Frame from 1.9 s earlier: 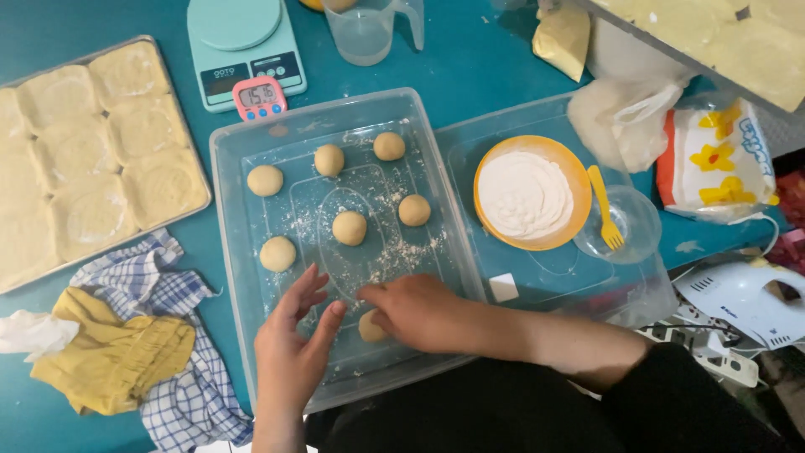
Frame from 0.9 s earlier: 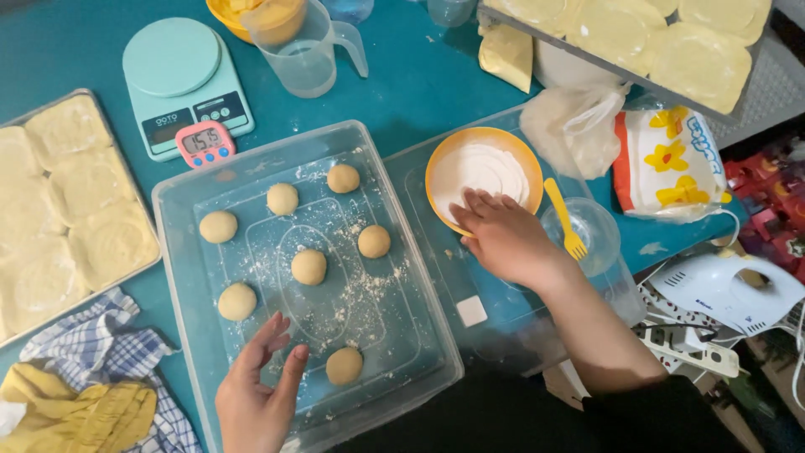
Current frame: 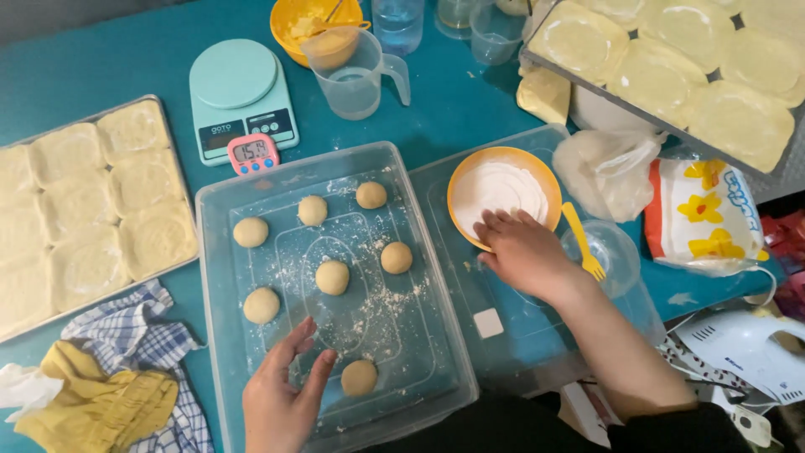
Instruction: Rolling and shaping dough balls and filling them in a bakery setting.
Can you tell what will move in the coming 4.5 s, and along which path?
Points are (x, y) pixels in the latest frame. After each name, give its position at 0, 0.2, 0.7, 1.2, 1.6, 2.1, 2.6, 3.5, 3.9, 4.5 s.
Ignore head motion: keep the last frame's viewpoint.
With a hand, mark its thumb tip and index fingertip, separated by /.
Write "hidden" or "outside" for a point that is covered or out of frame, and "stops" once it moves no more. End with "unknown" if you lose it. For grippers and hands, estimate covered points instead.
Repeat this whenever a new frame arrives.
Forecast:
left hand: (333, 355)/(307, 322) (332, 357)/(309, 321) (120, 207)/(170, 169) (163, 144)/(216, 134) (160, 151)/(220, 142) (153, 151)/(216, 145) (193, 142)/(245, 154) (199, 145)/(248, 157) (205, 146)/(250, 160) (200, 141)/(249, 154)
right hand: (480, 261)/(472, 220) (478, 251)/(473, 220) (270, 290)/(243, 238) (237, 281)/(225, 235) (232, 269)/(225, 235) (444, 199)/(437, 168) (456, 208)/(458, 187) (301, 262)/(301, 211) (286, 263)/(290, 212) (455, 214)/(467, 194)

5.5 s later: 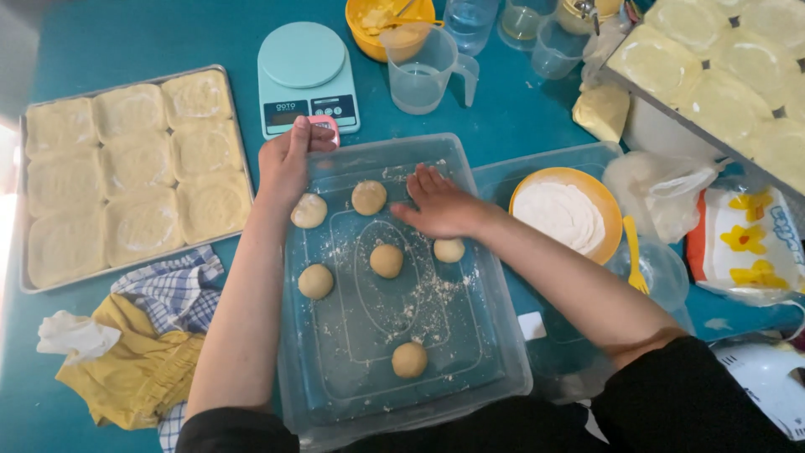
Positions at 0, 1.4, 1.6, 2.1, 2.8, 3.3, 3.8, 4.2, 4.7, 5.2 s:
right hand: (397, 209)/(413, 173) (508, 231)/(514, 202) (423, 286)/(443, 230) (418, 281)/(440, 229) (497, 250)/(506, 202) (514, 237)/(523, 225) (377, 311)/(374, 256) (389, 329)/(383, 266) (379, 314)/(378, 258) (426, 289)/(417, 231)

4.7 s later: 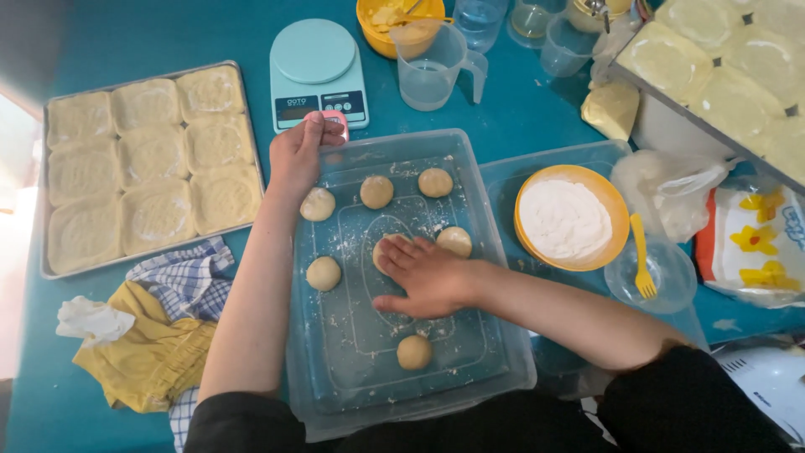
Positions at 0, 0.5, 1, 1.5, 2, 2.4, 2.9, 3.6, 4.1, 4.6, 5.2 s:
right hand: (381, 304)/(382, 251) (427, 280)/(420, 223) (519, 229)/(535, 206) (330, 327)/(316, 272) (327, 327)/(313, 274) (344, 304)/(326, 252) (542, 232)/(557, 214) (431, 400)/(404, 354) (456, 389)/(429, 355) (535, 243)/(544, 232) (445, 406)/(409, 368)

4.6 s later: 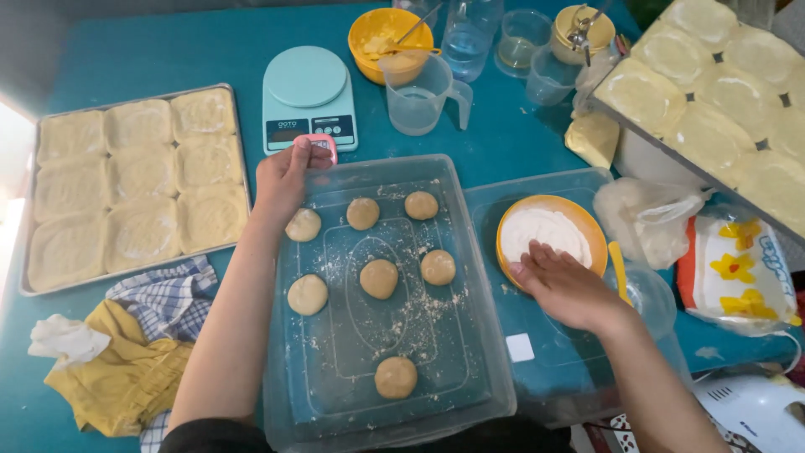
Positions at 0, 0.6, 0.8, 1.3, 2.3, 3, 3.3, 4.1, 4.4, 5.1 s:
yellow plastic fork: (620, 277) (620, 277) (620, 277) (620, 277) (620, 277) (620, 277) (620, 277) (622, 270) (663, 269) (442, 175)
left hand: (301, 138)/(325, 154) (303, 137)/(325, 153) (276, 134)/(295, 121) (274, 136)/(275, 112) (325, 147)/(331, 157) (327, 154)/(326, 169) (329, 153)/(330, 166) (314, 147)/(327, 158) stops
right hand: (518, 267)/(527, 255) (425, 433)/(392, 393) (416, 427)/(386, 389) (434, 432)/(401, 394) unknown

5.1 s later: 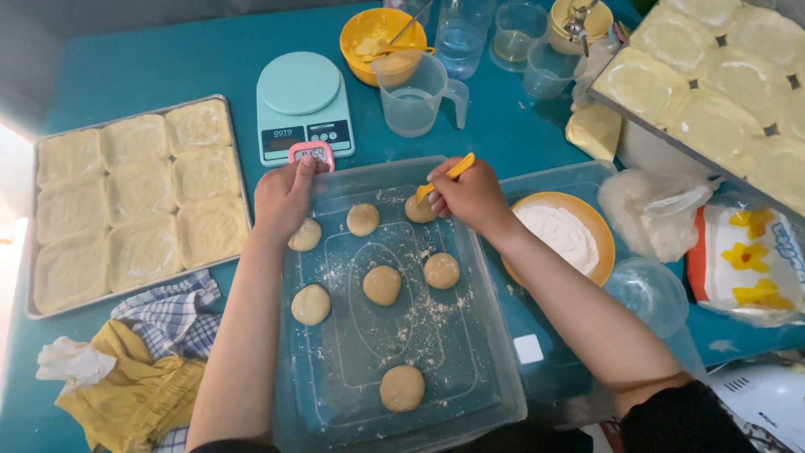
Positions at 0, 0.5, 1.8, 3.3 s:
yellow plastic fork: (443, 180) (437, 189) (442, 185) (376, 189)
left hand: (307, 157)/(325, 169) (310, 160)/(327, 173) (318, 160)/(332, 168) (323, 161)/(332, 166)
right hand: (435, 175)/(431, 180) (428, 182)/(429, 189) (421, 176)/(457, 186) (359, 186)/(377, 190)

